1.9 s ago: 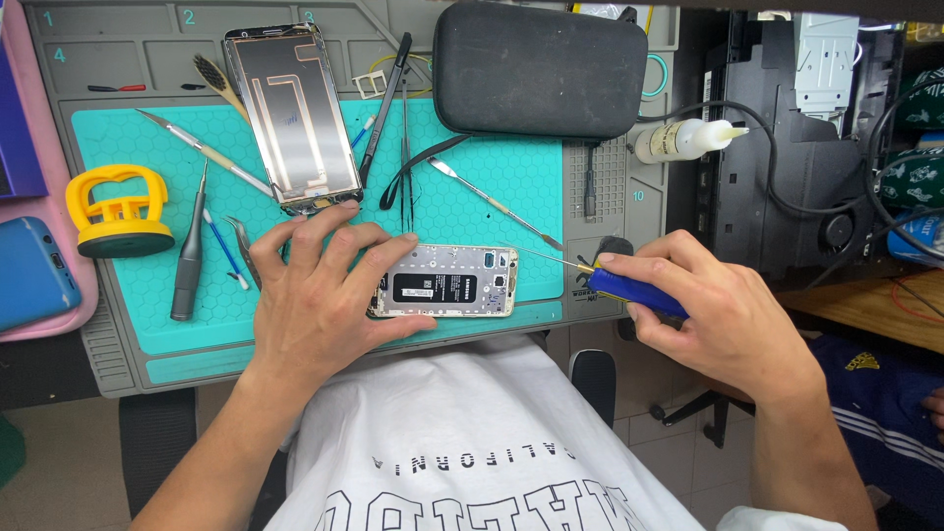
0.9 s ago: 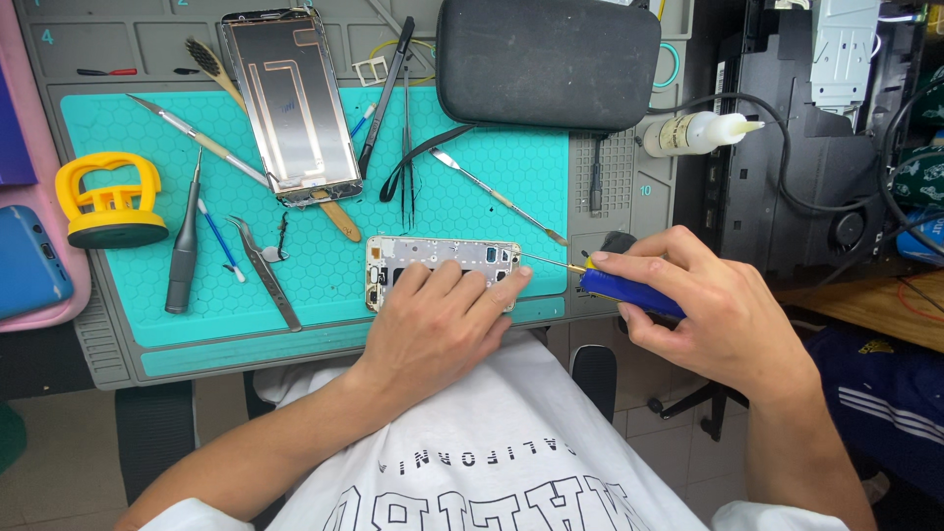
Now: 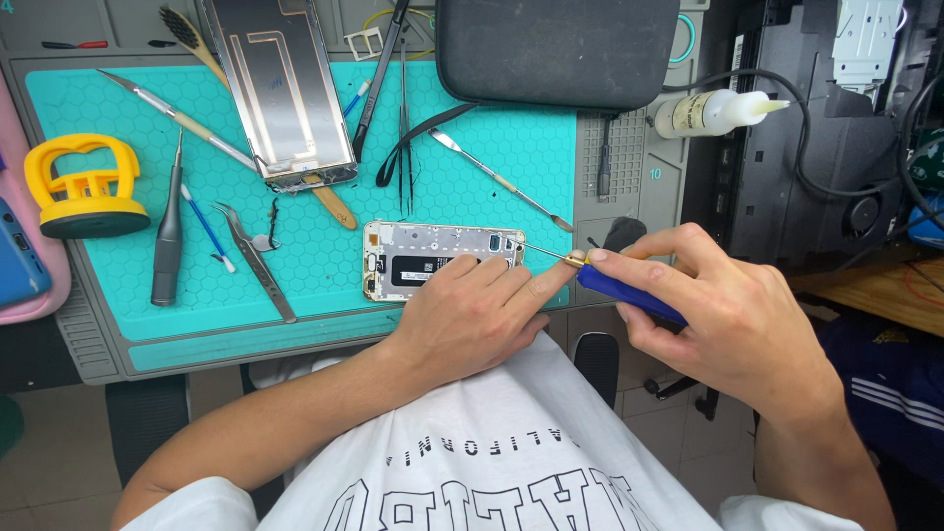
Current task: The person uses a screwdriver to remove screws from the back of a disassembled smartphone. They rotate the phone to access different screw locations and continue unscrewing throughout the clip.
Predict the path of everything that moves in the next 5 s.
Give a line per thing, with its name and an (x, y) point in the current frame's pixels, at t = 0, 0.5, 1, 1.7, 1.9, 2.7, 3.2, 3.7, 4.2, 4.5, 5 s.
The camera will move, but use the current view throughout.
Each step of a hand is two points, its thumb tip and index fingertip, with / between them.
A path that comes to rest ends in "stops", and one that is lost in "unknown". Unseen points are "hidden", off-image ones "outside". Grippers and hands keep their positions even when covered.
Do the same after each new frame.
left hand: (544, 307)/(572, 257) (544, 305)/(570, 258) (544, 302)/(569, 258) (538, 303)/(567, 265) (539, 303)/(569, 263) (531, 295)/(569, 262) stops

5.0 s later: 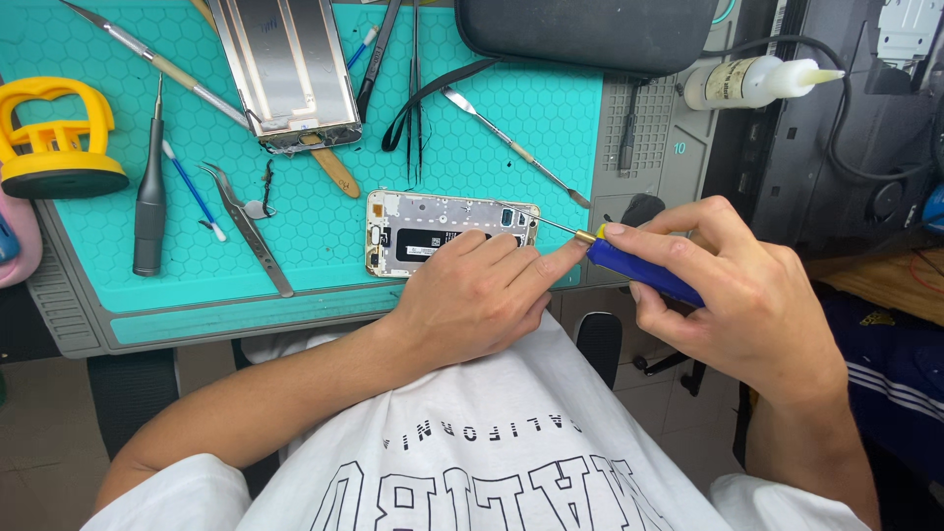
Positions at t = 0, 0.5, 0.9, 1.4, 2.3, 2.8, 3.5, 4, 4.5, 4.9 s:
opened Samsung phone frame: (451, 236) (451, 236) (451, 237) (466, 235) (478, 241) (462, 240) stops
blue and yellow electric screwdriver: (658, 273) (659, 275) (660, 267) (685, 277) (719, 259) (702, 227) (707, 239) (707, 242) (703, 250) (700, 253)
left hand: (543, 272)/(585, 239) (544, 274)/(583, 243) (545, 270)/(585, 242) (590, 283)/(591, 290) (556, 291)/(518, 176) (445, 263)/(427, 188) (456, 268)/(419, 192) stops
right hand: (651, 272)/(616, 229) (644, 275)/(617, 232) (637, 273)/(622, 225) (657, 291)/(672, 247) (690, 269)/(699, 220) (677, 237)/(697, 190) (688, 241)/(714, 197) (689, 246)/(708, 205) (679, 251)/(701, 208) (677, 257)/(707, 212)

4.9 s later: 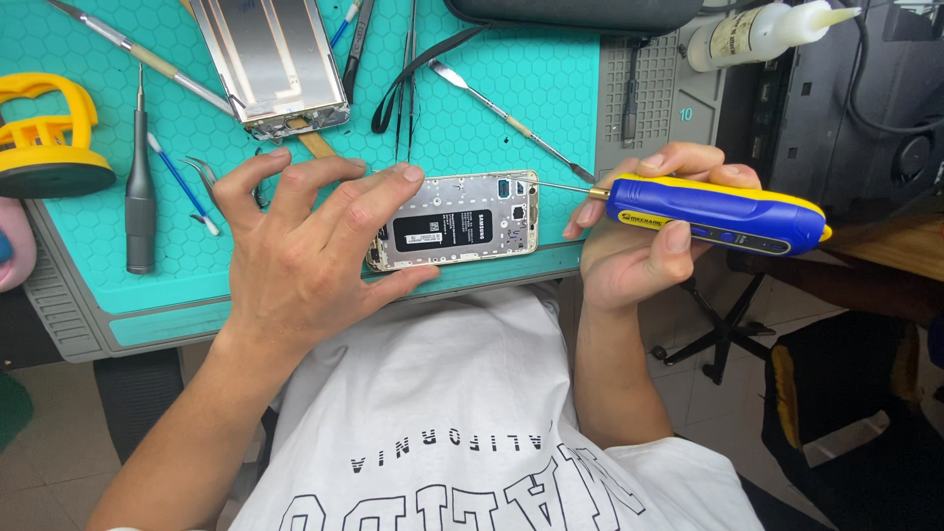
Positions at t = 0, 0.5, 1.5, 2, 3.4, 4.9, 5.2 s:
opened Samsung phone frame: (451, 220) (451, 219) (449, 222) (449, 220) (445, 217) (461, 194) (461, 194)
blue and yellow electric screwdriver: (708, 212) (707, 214) (693, 192) (691, 192) (758, 164) (745, 204) (705, 214)
left hand: (447, 250)/(407, 174) (447, 252)/(407, 176) (441, 259)/(410, 186) (439, 260)/(408, 178) (439, 253)/(392, 165) (542, 276)/(517, 158) (560, 214)/(524, 216)
right hand: (683, 218)/(713, 168) (678, 218)/(715, 167) (664, 202)/(686, 149) (653, 192)/(685, 145) (723, 176)/(745, 122) (745, 243)/(721, 154) (698, 260)/(709, 152)

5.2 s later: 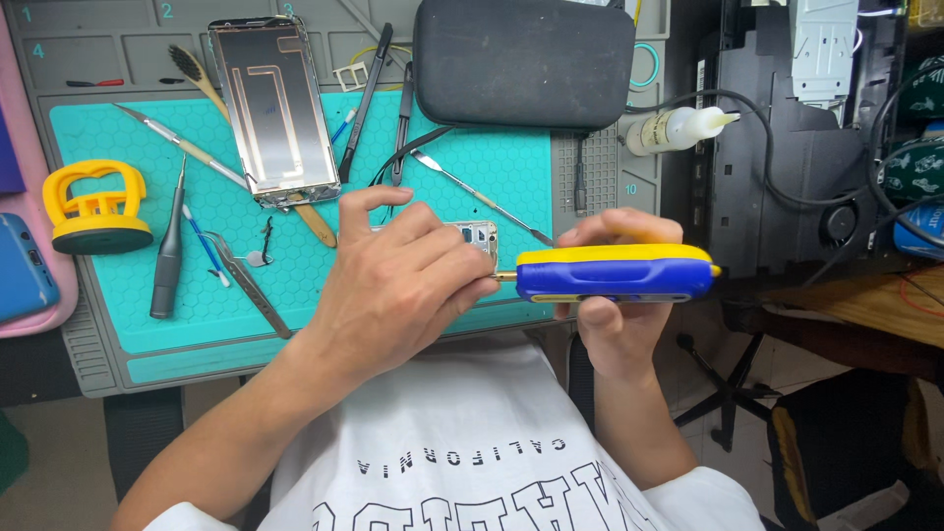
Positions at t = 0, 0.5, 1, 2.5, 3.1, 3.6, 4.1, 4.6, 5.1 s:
blue and yellow electric screwdriver: (612, 273) (585, 276) (643, 286) (633, 290) stops
left hand: (499, 272)/(476, 273) (512, 234)/(508, 209) (452, 279)/(452, 218) (449, 286)/(443, 221) stops
right hand: (602, 308)/(618, 225) (584, 298)/(571, 243) (636, 312)/(616, 251) (633, 293)/(590, 262) stops

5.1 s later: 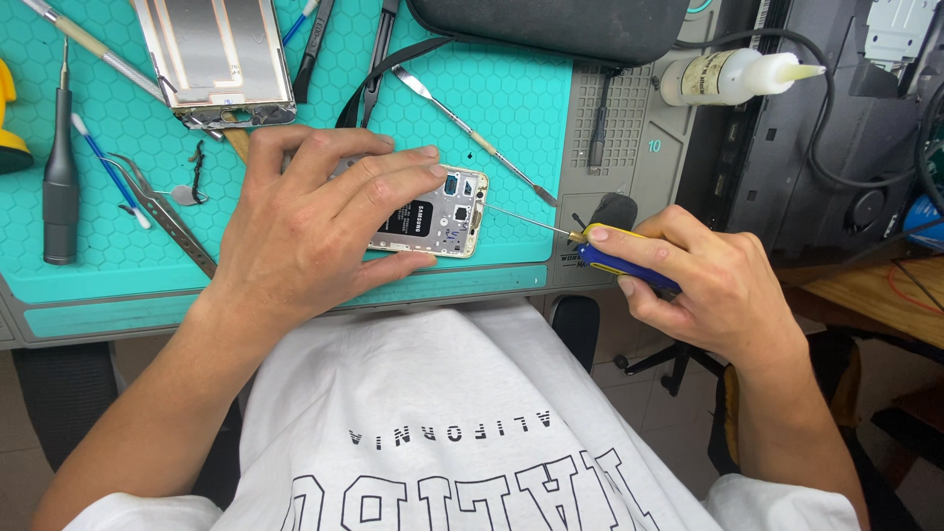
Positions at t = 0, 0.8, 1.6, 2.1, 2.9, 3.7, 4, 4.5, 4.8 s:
blue and yellow electric screwdriver: (637, 263) (641, 274) (644, 277) (644, 273) (643, 281) (641, 286) (641, 287) (639, 287) (637, 294)
right hand: (638, 267)/(598, 232) (639, 277)/(598, 244) (642, 279)/(597, 250) (643, 274)/(600, 246) (645, 280)/(599, 249) (638, 284)/(595, 252) (637, 286)/(595, 254) (638, 284)/(593, 255) (644, 297)/(590, 266)

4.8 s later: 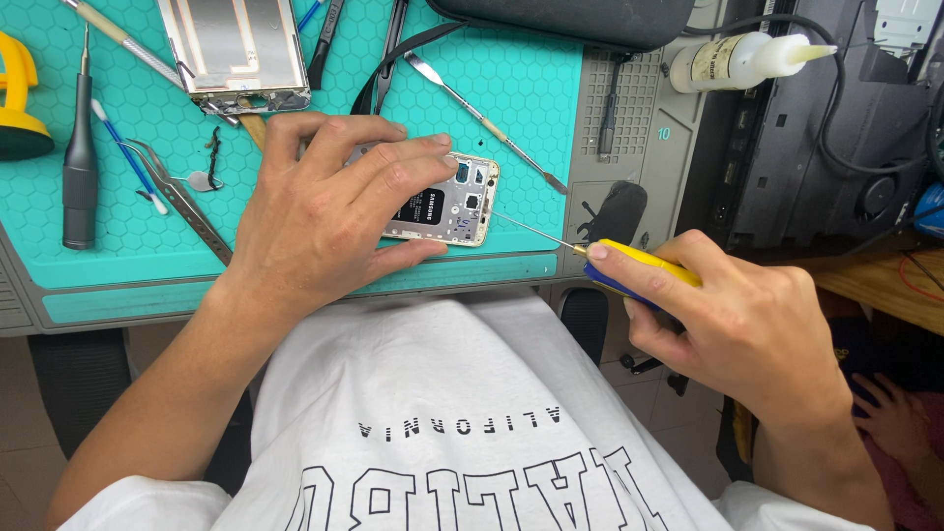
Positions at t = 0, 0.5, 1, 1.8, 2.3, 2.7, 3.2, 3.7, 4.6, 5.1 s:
opened Samsung phone frame: (409, 195) (408, 196) (402, 197) (398, 192) (398, 192) (408, 190) (403, 193) (403, 194) (430, 191) (431, 188)
blue and yellow electric screwdriver: (649, 280) (651, 279) (627, 293) (561, 309) (610, 282) (640, 306) (639, 293) (640, 291) (601, 303) (592, 291)
left hand: (446, 241)/(442, 164) (444, 246)/(442, 165) (465, 247)/(444, 178) (435, 219)/(423, 222) (215, 39)/(177, 67) (429, 259)/(439, 165) (431, 229)/(430, 166) (433, 227)/(426, 164) (471, 226)/(428, 133) (491, 215)/(430, 131)
right hand: (655, 284)/(601, 252) (662, 285)/(607, 246) (629, 315)/(612, 250) (568, 328)/(541, 270) (616, 301)/(600, 239) (633, 318)/(611, 264) (637, 304)/(604, 253) (639, 299)/(606, 252) (592, 315)/(596, 262) (582, 300)/(589, 249)

